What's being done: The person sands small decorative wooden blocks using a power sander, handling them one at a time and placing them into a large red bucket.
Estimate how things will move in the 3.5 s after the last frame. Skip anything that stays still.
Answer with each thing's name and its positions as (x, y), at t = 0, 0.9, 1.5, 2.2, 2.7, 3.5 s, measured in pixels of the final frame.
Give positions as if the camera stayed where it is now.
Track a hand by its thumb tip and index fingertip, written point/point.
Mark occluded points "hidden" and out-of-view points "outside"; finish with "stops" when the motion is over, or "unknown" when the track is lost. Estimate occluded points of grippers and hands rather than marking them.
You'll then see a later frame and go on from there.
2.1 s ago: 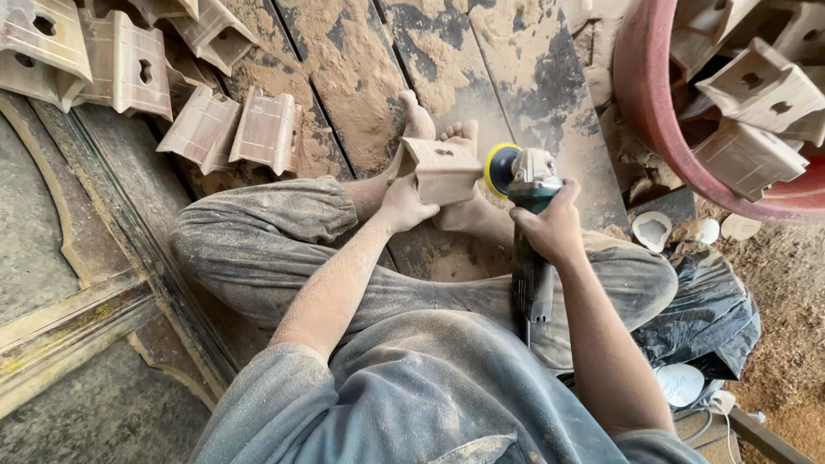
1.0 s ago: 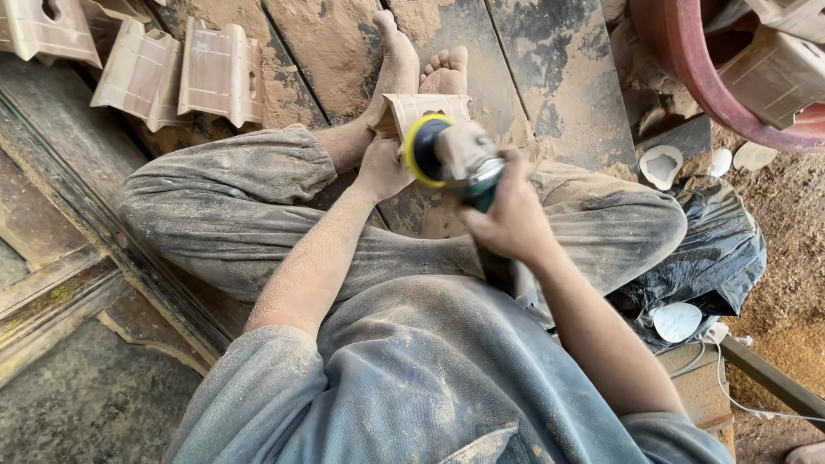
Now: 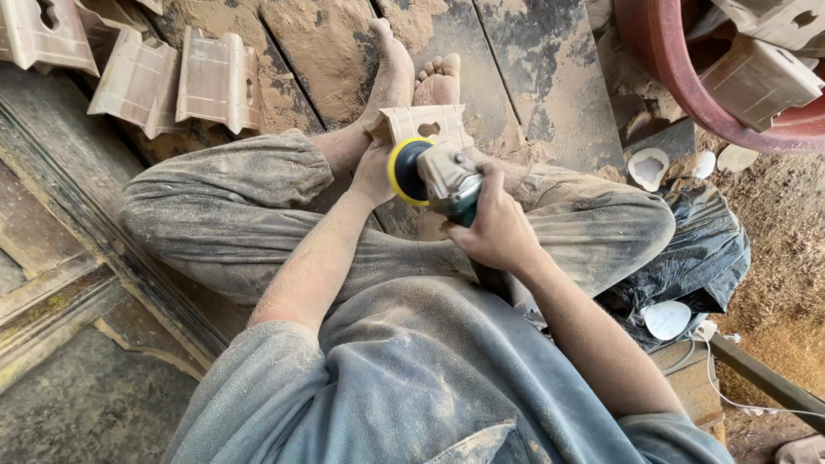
green power sander with yellow pad: (464, 206) (530, 203) (550, 206) (549, 212) (549, 206) (578, 200)
carved wooden block: (425, 129) (414, 129) (407, 152) (309, 120) (208, 89) (115, 64)
left hand: (415, 166)/(409, 163) (412, 168)/(404, 142) (405, 178)/(397, 160) (328, 159)/(291, 120) (183, 109)/(161, 86) (347, 119)/(329, 88)
right hand: (452, 225)/(479, 172) (509, 201)/(561, 163) (528, 207)/(584, 171) (527, 216)/(579, 177) (528, 216)/(579, 178) (567, 195)/(601, 165)

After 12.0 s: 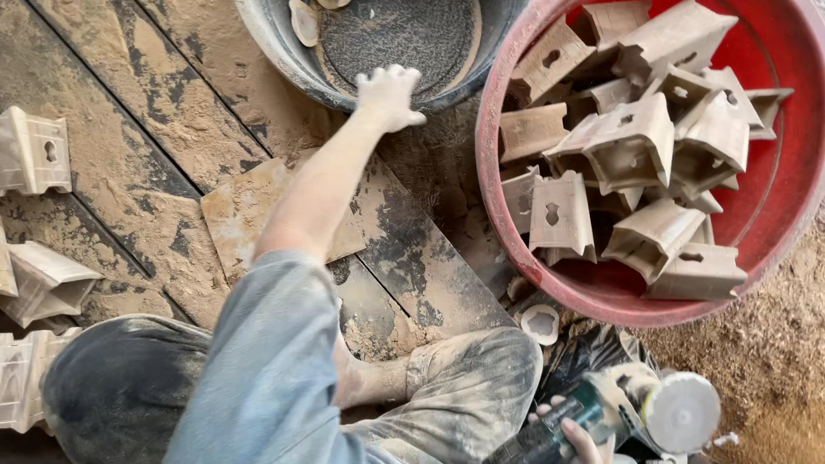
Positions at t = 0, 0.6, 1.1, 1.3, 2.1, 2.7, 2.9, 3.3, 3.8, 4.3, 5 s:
green power sander with yellow pad: (586, 412) (478, 399) outside outside outside (464, 450) (463, 452) (460, 445) (449, 449) outside outside
worn grey-brown sanding disc: (681, 412) (483, 273) (435, 354) (429, 342) (437, 347) (452, 329) (445, 321) (424, 305) (471, 428) outside outside
dark grey plastic bucket: (387, 32) (367, 85) stops
left hand: (425, 114)/(415, 77) (460, 380)/(459, 308) (444, 442)/(456, 433) (451, 425)/(453, 422) (452, 434)/(453, 442) (467, 447)/(473, 433) (461, 440)/(465, 419) (452, 426)/(453, 423) outside outside/(470, 422) outside/(467, 432)
right hand: (560, 418)/(565, 396) (464, 415)/(498, 364) outside/(478, 451) outside/(477, 448) outside/(478, 425) outside/(478, 415) outside/(476, 417) outside/(474, 418) (433, 462)/(457, 420) outside (479, 393)/(482, 375)

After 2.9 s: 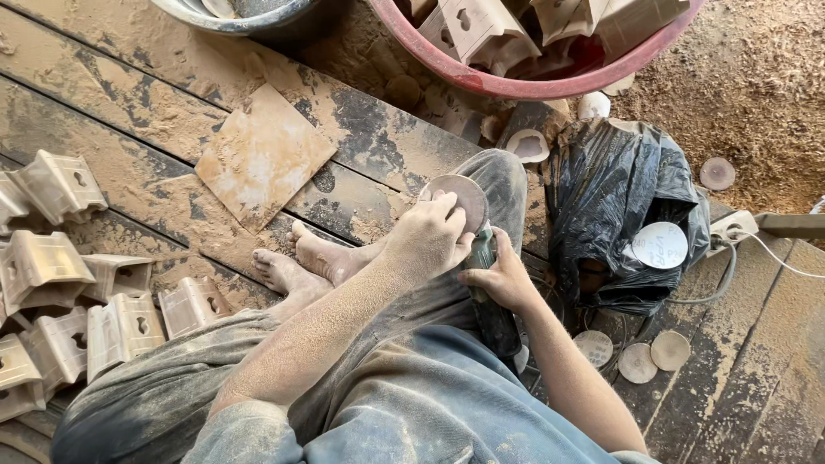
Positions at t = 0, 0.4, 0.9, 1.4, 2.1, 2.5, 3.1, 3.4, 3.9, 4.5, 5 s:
green power sander with yellow pad: (478, 255) (472, 248) (467, 261) (490, 282) (499, 293) (499, 292) (500, 293) (498, 292) (501, 293) (507, 302) (508, 303)
worn grey-brown sanding disc: (456, 205) (433, 198) (524, 279) (642, 385) stops
brown sanding disc: hidden hidden hidden hidden (581, 273) (582, 271) (583, 268) (595, 290) (616, 329) (570, 327) (561, 339)
spare black and yellow backing pad: hidden hidden hidden hidden (588, 224) hidden hidden hidden (614, 302) (547, 317) (547, 317)
left hand: (465, 237)/(457, 214) (453, 230)/(449, 224) (507, 171)/(516, 167) (460, 237)/(449, 198) (470, 247)/(454, 212) (475, 244)/(460, 209) (478, 240)/(461, 204) (473, 241)/(458, 206) (457, 232)/(457, 213) (469, 238)/(468, 215) (477, 239)/(475, 217)
right hand: (454, 275)/(482, 228) (451, 272)/(479, 228) (448, 266)/(470, 242) (489, 302)/(503, 255) (501, 236)/(498, 221) (586, 271)/(592, 254) (584, 285)/(592, 274) (582, 278)/(596, 277) (638, 334)/(645, 321) (576, 329)/(588, 317) (571, 341)/(580, 312)

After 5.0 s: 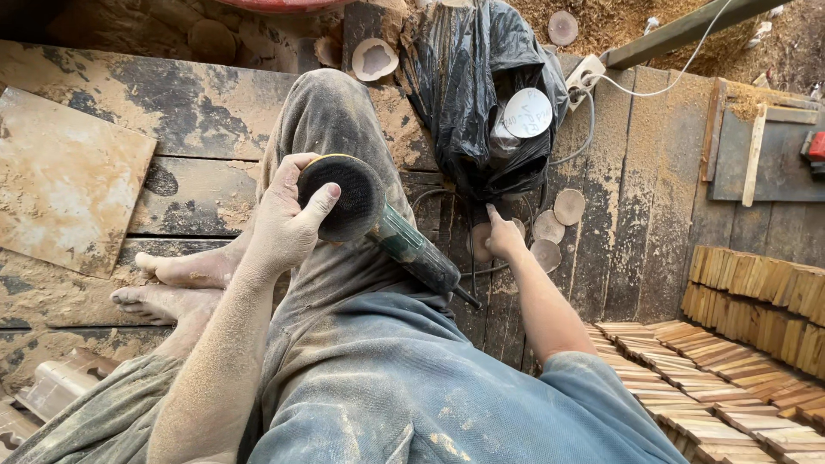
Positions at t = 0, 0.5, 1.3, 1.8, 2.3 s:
brown sanding disc: (482, 241) (484, 251) (483, 228) (388, 169) (345, 193)
right hand: (491, 239)/(490, 210) (482, 251)/(501, 233) (477, 225)/(484, 218) (393, 162)/(396, 137) (341, 188)/(349, 140)

